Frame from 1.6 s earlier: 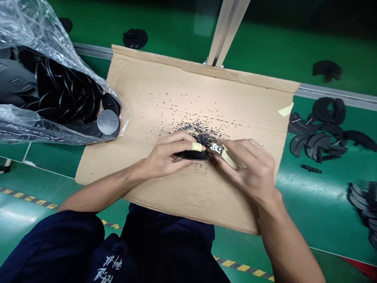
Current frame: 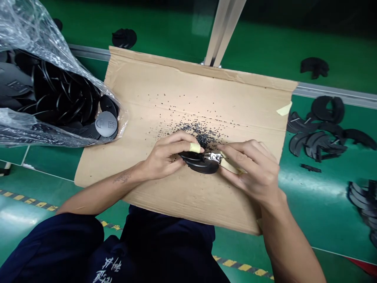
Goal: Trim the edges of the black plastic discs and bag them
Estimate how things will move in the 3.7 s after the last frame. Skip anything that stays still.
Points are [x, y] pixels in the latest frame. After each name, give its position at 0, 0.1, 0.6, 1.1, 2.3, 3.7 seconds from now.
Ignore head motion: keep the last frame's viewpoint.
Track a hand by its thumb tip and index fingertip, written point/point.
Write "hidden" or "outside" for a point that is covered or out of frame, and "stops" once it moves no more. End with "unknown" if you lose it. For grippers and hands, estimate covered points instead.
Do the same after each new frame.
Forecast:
yellow-handled cutters: [224, 162] [223, 162] [220, 162] [221, 163] [223, 149] [227, 156]
black plastic disc assembly: [200, 162] [200, 163] [200, 165] [200, 166] [197, 147] [173, 48]
left hand: [190, 152]/[205, 151] [191, 152]/[204, 152] [194, 155]/[203, 154] [193, 154]/[204, 155] [192, 149]/[199, 141] [180, 41]/[177, 36]
right hand: [219, 158]/[216, 147] [218, 157]/[214, 148] [217, 159]/[212, 148] [216, 160]/[214, 148] [223, 148]/[223, 137] [227, 154]/[230, 144]

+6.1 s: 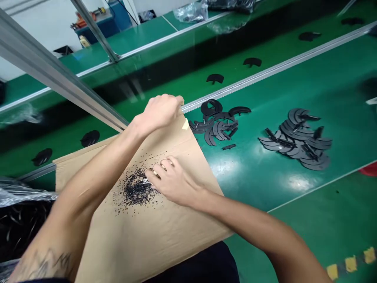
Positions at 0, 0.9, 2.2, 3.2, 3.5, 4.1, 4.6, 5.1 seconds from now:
yellow-handled cutters: [151, 179] [156, 164] [149, 177] [149, 183] [147, 190] [146, 192] [146, 187] [153, 184]
black crescent plastic piece: [215, 78] [142, 170] [157, 175] [157, 182] [155, 189] [154, 190] [152, 187] [148, 190]
round embossed plastic disc: [55, 219] [55, 219] [126, 191] [129, 194] [117, 204] [118, 204] stops
left hand: [175, 112]/[179, 107] [127, 181]/[129, 173] [133, 186]/[131, 171] [137, 194]/[140, 183] [130, 201]/[130, 189] [126, 203]/[128, 193] [131, 199]/[128, 187] [132, 196]/[131, 188]
right hand: [151, 179]/[149, 172] [136, 178]/[144, 158] [133, 188]/[140, 178] [137, 190]/[141, 182] [139, 193]/[136, 193] [136, 196]/[136, 194] [137, 193]/[136, 190] [149, 183]/[143, 179]

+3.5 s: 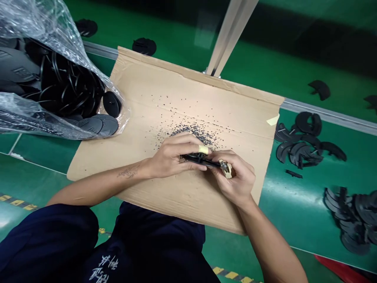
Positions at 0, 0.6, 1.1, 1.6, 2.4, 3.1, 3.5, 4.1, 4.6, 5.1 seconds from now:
yellow-handled cutters: [226, 168] [224, 168] [226, 164] [219, 161] [225, 157] [214, 174] [226, 162] [222, 164] [221, 165] [224, 158]
black crescent plastic piece: [207, 163] [206, 164] [205, 159] [199, 158] [199, 160] [201, 158] [203, 163] [204, 167] [204, 169] [205, 157]
left hand: [209, 167]/[212, 154] [207, 167]/[212, 158] [205, 163]/[208, 150] [203, 160]/[208, 152] [205, 164]/[209, 155] [193, 149]/[207, 150] [194, 152]/[205, 151] [198, 157]/[207, 156] [198, 161]/[207, 158] [207, 161]/[212, 152]
right hand: [208, 161]/[210, 161] [205, 162]/[208, 162] [207, 159]/[211, 157] [213, 156]/[211, 149] [221, 151]/[216, 147] [209, 164]/[205, 162] [221, 153]/[216, 148] [222, 153]/[215, 149] [225, 154]/[217, 149] [226, 151]/[220, 145]

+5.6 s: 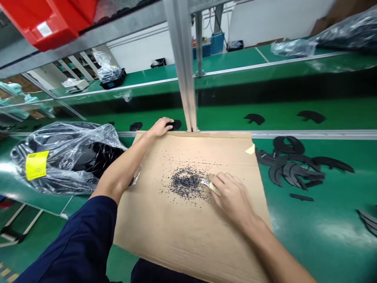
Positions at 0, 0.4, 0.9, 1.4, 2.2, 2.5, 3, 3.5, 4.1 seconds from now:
yellow-handled cutters: [211, 186] [206, 190] [207, 190] [205, 201] [210, 180] [208, 185] [205, 188] [206, 191] [206, 197]
black crescent plastic piece: [176, 125] [165, 126] stops
round embossed plastic disc: [173, 124] [164, 125] stops
black crescent plastic piece: [254, 118] [254, 118] [244, 121] [189, 190] [201, 193] [201, 196] [199, 194] [199, 194] [195, 194]
round embossed plastic disc: hidden hidden hidden hidden [154, 178] [185, 186] [185, 190] [184, 190] [181, 190]
left hand: [173, 123]/[175, 121] [229, 139]/[225, 141] [241, 122]/[239, 125] [171, 185]/[169, 187] [150, 177]/[149, 172] [181, 185]/[183, 179] [186, 188]/[189, 178] [187, 189]/[190, 181] [190, 195]/[193, 185]
right hand: [212, 184]/[207, 178] [212, 191]/[208, 187] [216, 187]/[210, 186] [204, 194]/[194, 192] [195, 182]/[204, 185] [193, 187]/[201, 188] [189, 188]/[198, 189] [191, 189]/[195, 189] [194, 192]/[192, 191]

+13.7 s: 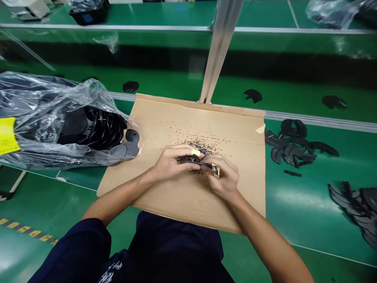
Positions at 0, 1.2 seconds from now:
left hand: [201, 166]/[203, 154] [188, 160]/[201, 154]

